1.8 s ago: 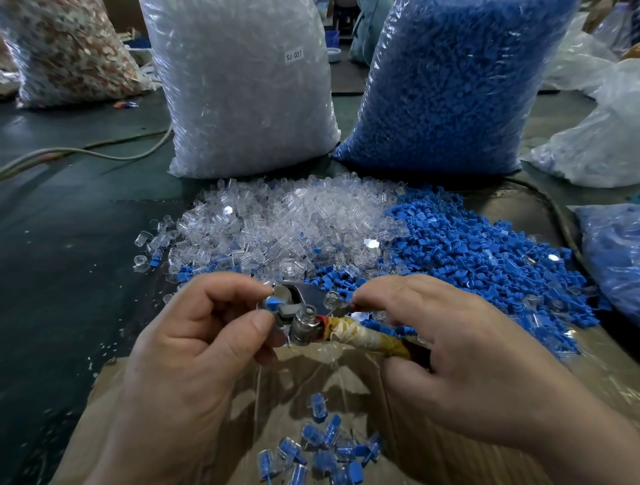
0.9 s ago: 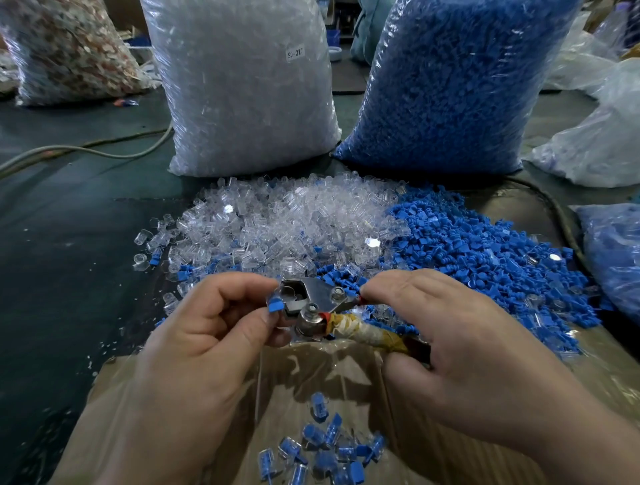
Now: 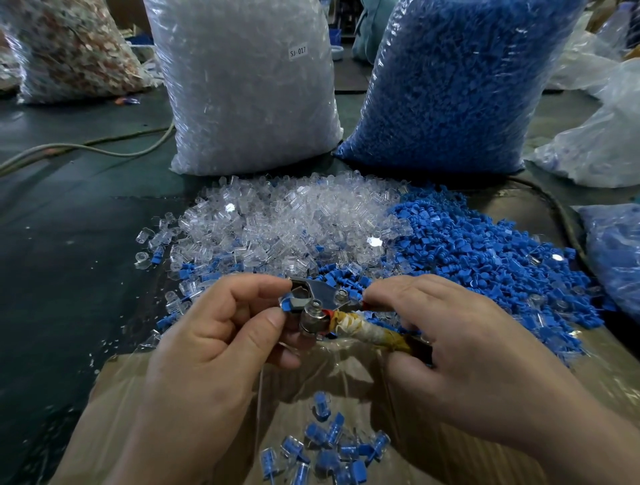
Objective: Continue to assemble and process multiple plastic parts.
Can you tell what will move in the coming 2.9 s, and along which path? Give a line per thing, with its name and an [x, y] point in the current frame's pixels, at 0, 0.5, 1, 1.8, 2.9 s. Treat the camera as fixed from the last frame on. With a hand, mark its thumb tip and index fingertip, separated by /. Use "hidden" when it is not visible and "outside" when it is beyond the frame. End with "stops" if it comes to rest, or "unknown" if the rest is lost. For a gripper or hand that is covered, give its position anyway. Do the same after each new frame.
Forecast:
pliers with red and yellow-taped handles: [347, 316] [344, 321] [345, 323] [339, 327] [359, 299]
small blue and clear plastic part: [287, 303] [286, 304] [288, 304] [280, 306] [317, 333]
left hand: [279, 320]/[298, 292] [275, 318]/[295, 291] [278, 320]/[298, 294] [279, 291]/[283, 287] [312, 337]/[319, 332]
right hand: [383, 358]/[348, 293] [376, 361]/[348, 296] [369, 363]/[350, 300] [354, 364]/[353, 334] [322, 329]/[331, 340]

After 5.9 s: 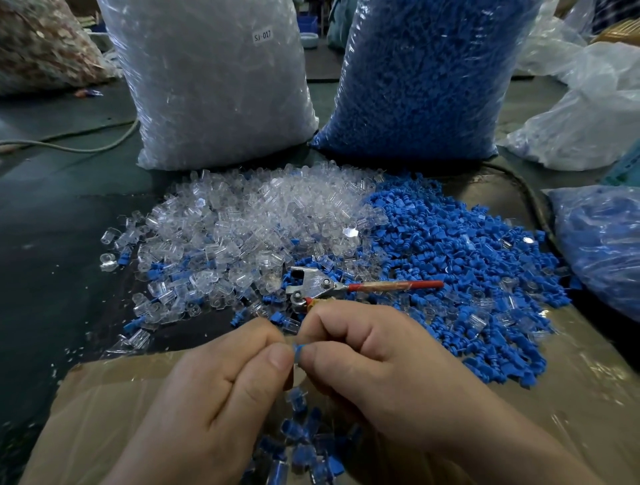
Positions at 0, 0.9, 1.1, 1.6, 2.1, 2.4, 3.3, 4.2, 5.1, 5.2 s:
pliers with red and yellow-taped handles: [335, 293] [335, 293] [335, 293] [330, 300] [347, 255] [320, 299] [317, 305] [328, 315] [320, 318] [321, 316]
small blue and clear plastic part: [297, 351] [304, 330] [300, 338] [288, 317] [254, 292] [247, 286] [251, 287] [264, 296] stops
right hand: [293, 349]/[307, 367] [310, 337]/[336, 351] [305, 344]/[328, 353] [335, 335]/[345, 261] [358, 309]/[349, 265] [357, 345]/[336, 294] [351, 356]/[315, 271] [342, 357]/[324, 317] [320, 348]/[337, 332] [320, 347]/[331, 326]

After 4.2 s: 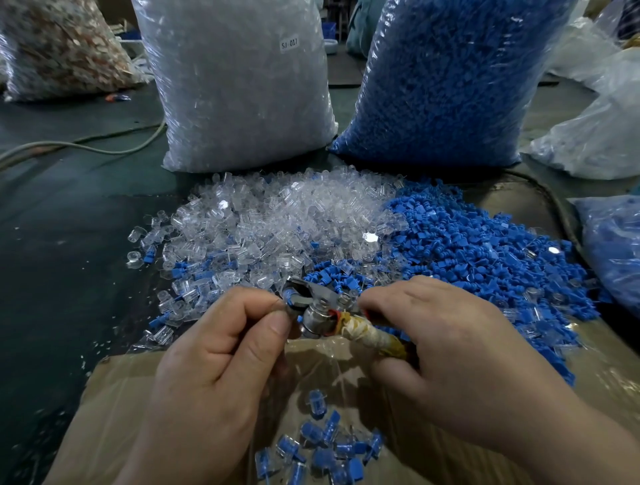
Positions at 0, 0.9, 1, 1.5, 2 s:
small blue and clear plastic part: [289, 297] [284, 297] [286, 296] [289, 300] [294, 320]
left hand: [284, 322]/[291, 305] [277, 324]/[289, 320] [279, 321]/[291, 319] [281, 321]/[292, 314] [294, 330]/[292, 340]
right hand: [364, 361]/[345, 320] [342, 351]/[357, 336] [342, 351]/[350, 330] [349, 353]/[361, 339] [334, 339]/[350, 292]

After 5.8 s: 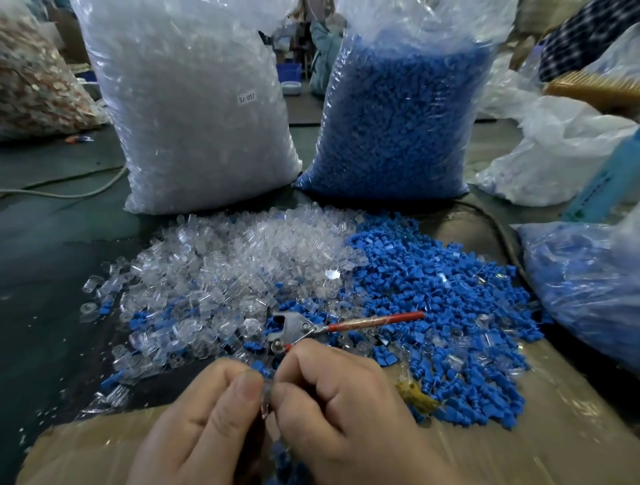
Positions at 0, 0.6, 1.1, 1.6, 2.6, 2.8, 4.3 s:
small blue plastic part: [395, 445] [395, 445] [395, 445] [395, 445] [395, 445] hidden [281, 379]

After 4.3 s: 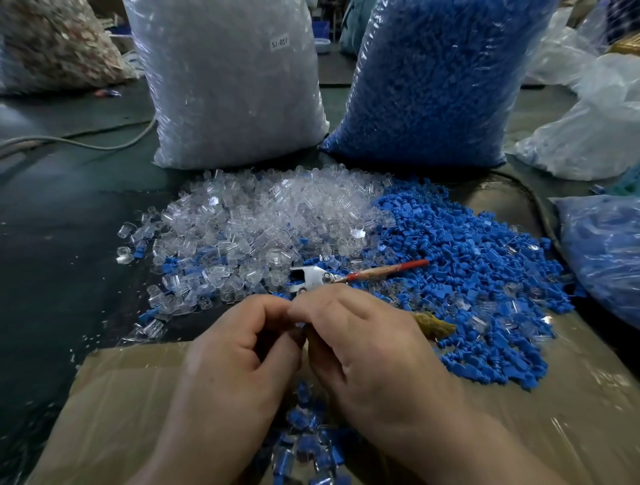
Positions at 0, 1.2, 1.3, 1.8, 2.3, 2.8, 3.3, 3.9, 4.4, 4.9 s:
pliers with red and yellow-taped handles: [335, 280] [345, 285] [345, 283] [355, 243] [333, 302] [334, 308] [333, 314] [345, 272] stops
small blue plastic part: [300, 327] [287, 316] [287, 314] [278, 302] [271, 292] [274, 298] [273, 300] [302, 324] [299, 328] hidden
left hand: [300, 338]/[311, 314] [285, 322]/[285, 314] [285, 320]/[285, 314] [277, 319]/[276, 302] [272, 306]/[266, 296] [266, 317]/[262, 294] [275, 324]/[261, 299] [293, 329]/[292, 314] [293, 316]/[285, 342] [307, 361]/[306, 358]
right hand: [308, 338]/[280, 304] [356, 306]/[363, 261] [356, 305]/[361, 263] [373, 282]/[380, 232] [353, 338]/[344, 280] [352, 348]/[334, 284] [332, 346]/[331, 311] [312, 326]/[325, 305] [295, 334]/[311, 355] [335, 343]/[348, 339]

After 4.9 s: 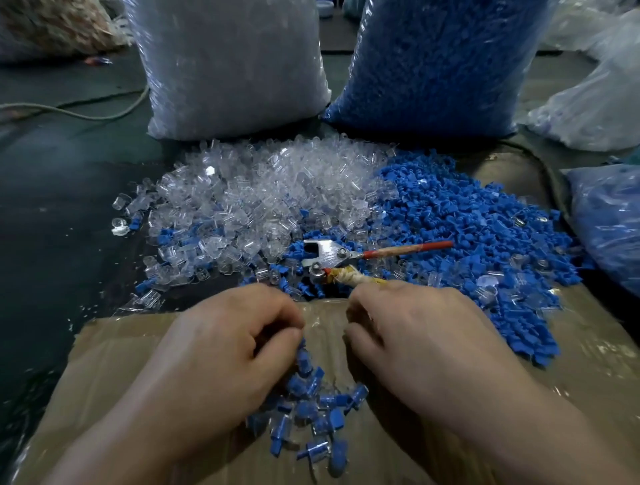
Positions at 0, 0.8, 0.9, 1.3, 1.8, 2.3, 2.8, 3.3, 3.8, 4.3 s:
left hand: [304, 329]/[304, 326] [290, 313]/[288, 272] [288, 308]/[287, 279] [300, 321]/[292, 302] [299, 323]/[304, 297] [292, 275]/[273, 274] [297, 300]/[296, 277] [303, 302]/[299, 280] [308, 307]/[305, 282] [310, 303]/[296, 289]
right hand: [333, 311]/[347, 308] [297, 298]/[303, 262] [299, 295]/[301, 259] [311, 297]/[311, 293] [308, 295]/[301, 283] [317, 280]/[311, 254] [312, 282]/[294, 283] [302, 286]/[307, 279] [310, 280]/[301, 270] [304, 288]/[295, 281]

